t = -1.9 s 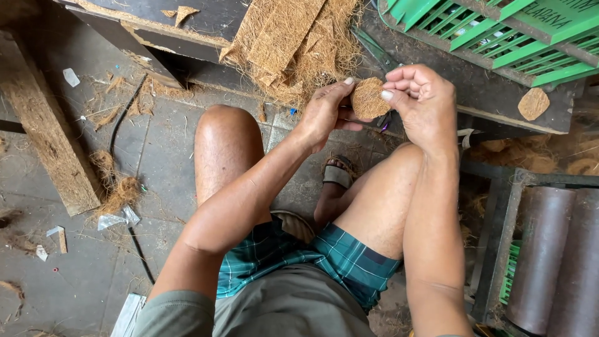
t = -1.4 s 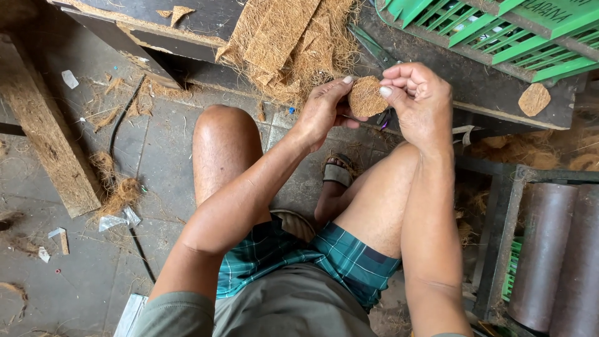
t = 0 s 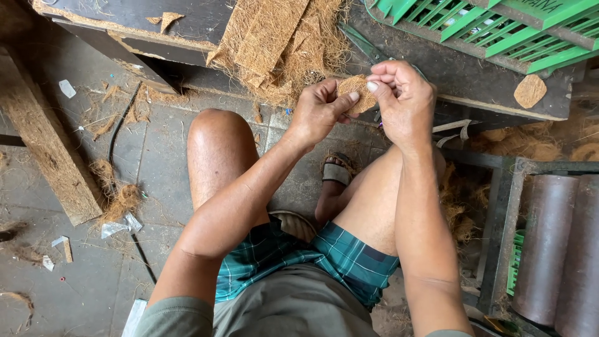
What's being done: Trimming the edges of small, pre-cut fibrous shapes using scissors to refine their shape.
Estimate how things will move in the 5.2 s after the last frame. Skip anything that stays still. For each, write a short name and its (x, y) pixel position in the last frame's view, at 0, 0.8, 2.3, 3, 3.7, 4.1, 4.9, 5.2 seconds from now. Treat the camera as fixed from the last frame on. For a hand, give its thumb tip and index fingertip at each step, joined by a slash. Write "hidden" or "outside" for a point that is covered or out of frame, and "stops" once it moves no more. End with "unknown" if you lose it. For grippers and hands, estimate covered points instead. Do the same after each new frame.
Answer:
small rounded coconut fiber piece: (357, 95) (352, 90) (350, 85) (348, 83) (342, 80) hidden hidden hidden
small rounded coconut fiber piece: (530, 91) (530, 91) (412, 74) (371, 73) (354, 79) (355, 79) (355, 85) (350, 85)
left hand: (355, 98)/(353, 100) (350, 91)/(337, 105) (334, 87)/(345, 79) (332, 81)/(343, 80) (332, 82)/(338, 79) (329, 84)/(343, 72) (349, 94)/(345, 64) (348, 89)/(346, 77)
right hand: (370, 84)/(374, 68) (463, 87)/(471, 73) (427, 82)/(433, 77) (376, 92)/(379, 92) (357, 97)/(361, 96) (355, 96)/(359, 97) (369, 90)/(371, 79) (373, 86)/(369, 78)

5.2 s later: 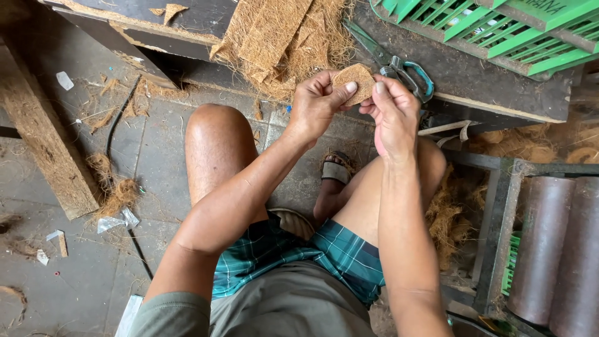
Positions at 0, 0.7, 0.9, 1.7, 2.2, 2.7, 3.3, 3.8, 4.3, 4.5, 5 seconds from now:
small rounded coconut fiber piece: (354, 83) (354, 85) (353, 84) (327, 74) (341, 84) (347, 88) (352, 94) (352, 96) (353, 97) (351, 96) (347, 98)
teal-handled scissors: (390, 65) (390, 65) (390, 65) (400, 71) (360, 142) (362, 139) (363, 140) (364, 138) (368, 139) (370, 141) (374, 139)
left hand: (352, 87)/(349, 75) (354, 91)/(351, 82) (350, 90)/(347, 81) (335, 81)/(329, 59) (347, 90)/(346, 75) (354, 95)/(351, 82) (357, 101)/(357, 85) (358, 104)/(357, 89) (359, 105)/(358, 92) (356, 105)/(361, 84) (349, 112)/(352, 98)
right hand: (376, 85)/(372, 77) (371, 85)/(371, 79) (380, 82)/(375, 75) (409, 103)/(414, 92) (358, 167)/(357, 158) (360, 168)/(362, 159) (363, 166)/(361, 157) (361, 170)/(363, 159) (362, 168)/(368, 164) (367, 171)/(365, 155) (376, 173)/(379, 159)

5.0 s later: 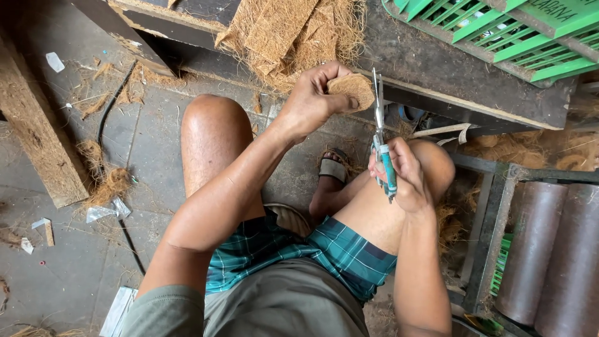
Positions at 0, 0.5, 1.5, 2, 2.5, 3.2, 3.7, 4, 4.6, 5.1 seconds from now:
small rounded coconut fiber piece: (352, 92) (351, 84) (355, 87) (352, 90) (350, 90) (352, 88) (354, 90) (356, 90) (361, 100) (363, 99)
teal-handled scissors: (380, 136) (369, 136) (390, 130) (379, 135) (369, 138) (366, 139) (368, 138) stops
left hand: (353, 106)/(357, 92) (351, 95)/(356, 85) (364, 95)/(364, 79) (355, 97)/(356, 89) (352, 99)/(348, 104) (355, 98)/(349, 100) (357, 98)/(359, 97) (361, 100)/(361, 100) (363, 112)/(365, 105) (365, 112)/(369, 102)
right hand: (377, 169)/(380, 155) (362, 168)/(367, 154) (383, 163)/(382, 146) (378, 167)/(377, 149) (365, 171)/(366, 156) (360, 167)/(361, 153) (357, 169)/(364, 158) (357, 170)/(365, 157) (360, 163)/(369, 159) (362, 164)/(372, 162)

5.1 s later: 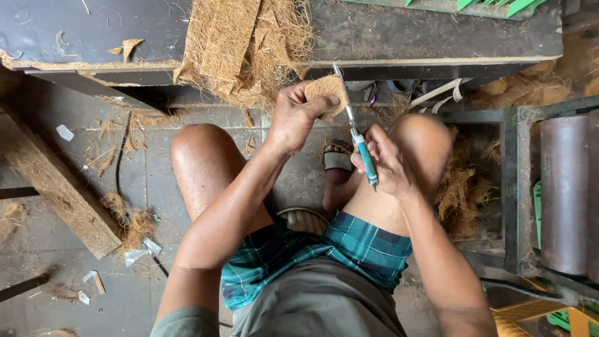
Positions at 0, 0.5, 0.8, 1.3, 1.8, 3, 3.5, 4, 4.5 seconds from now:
small rounded coconut fiber piece: (327, 95) (325, 97) (326, 98) (332, 101) (319, 95) (318, 94) (320, 94) (316, 89) (317, 83)
teal-handled scissors: (355, 128) (352, 130) (353, 130) (357, 128) (367, 126) (352, 125) (354, 126) (363, 117) (353, 122)
left hand: (333, 106)/(334, 96) (333, 106)/(331, 99) (334, 106)/(333, 100) (339, 109)/(339, 101) (320, 103)/(325, 85) (327, 98)/(326, 98) (328, 96)/(329, 95) (309, 91)/(322, 76) (321, 93)/(301, 100)
right hand: (350, 156)/(361, 150) (348, 157)/(360, 150) (348, 159)/(358, 150) (351, 152)/(364, 153) (363, 152)/(370, 141) (353, 155)/(356, 143) (352, 159)/(361, 147) (364, 148)/(363, 135) (354, 153)/(355, 141)

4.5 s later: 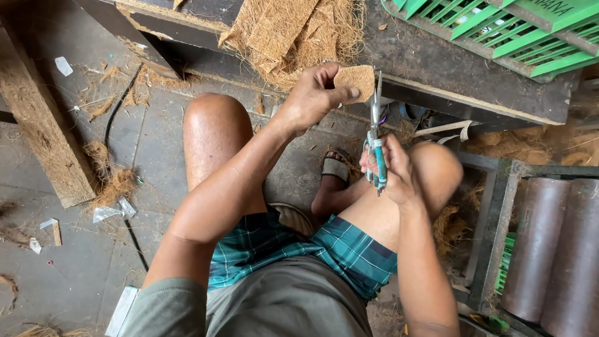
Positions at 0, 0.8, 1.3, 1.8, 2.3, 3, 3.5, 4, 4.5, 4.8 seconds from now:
small rounded coconut fiber piece: (355, 83) (360, 87) (363, 87) (361, 87) (358, 90) (363, 98) (363, 104) (361, 104) (353, 97) (354, 99)
left hand: (355, 94)/(335, 96) (362, 95)/(362, 88) (365, 94)/(357, 70) (363, 96)/(364, 86) (365, 81)/(368, 80) (369, 92)/(372, 90) (372, 98)/(375, 96) (370, 98)/(375, 96) (361, 90)/(365, 88) (361, 91)/(364, 90)
right hand: (368, 161)/(371, 151) (361, 157)/(360, 144) (356, 164)/(366, 151) (360, 156)/(367, 152) (356, 160)/(370, 155) (359, 158)/(375, 156) (363, 153)/(371, 153) (359, 158)/(373, 154) (357, 157)/(371, 159) (355, 162)/(373, 162)

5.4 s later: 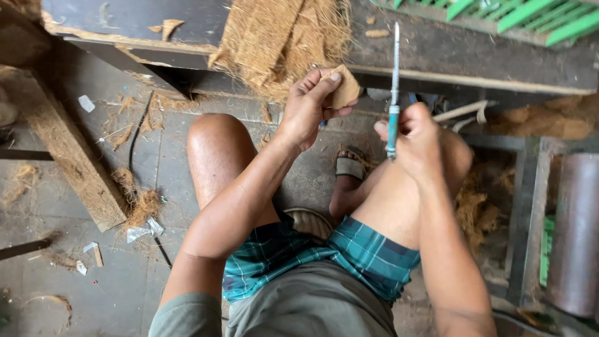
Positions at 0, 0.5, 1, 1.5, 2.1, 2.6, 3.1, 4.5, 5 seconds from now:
small rounded coconut fiber piece: (342, 87) (318, 69) (316, 61) (327, 61) (339, 70) (341, 73) (346, 82) (343, 85) (348, 86)
teal-handled scissors: (394, 98) (391, 66) (413, 50) (405, 49) stops
left hand: (336, 78)/(343, 77) (301, 67)/(312, 62) (298, 75)/(300, 59) (314, 81)/(309, 67) (325, 85)/(325, 68) (344, 97)/(337, 73) (345, 102)/(339, 68) (336, 97)/(326, 79) (336, 96)/(325, 81)
right hand: (378, 122)/(393, 121) (407, 85)/(413, 71) (430, 68)/(435, 47) (345, 84)/(356, 51) (344, 84)/(347, 63) (348, 93)/(348, 73) (345, 105)/(354, 92) (338, 100)/(349, 87) (355, 92)/(359, 86)

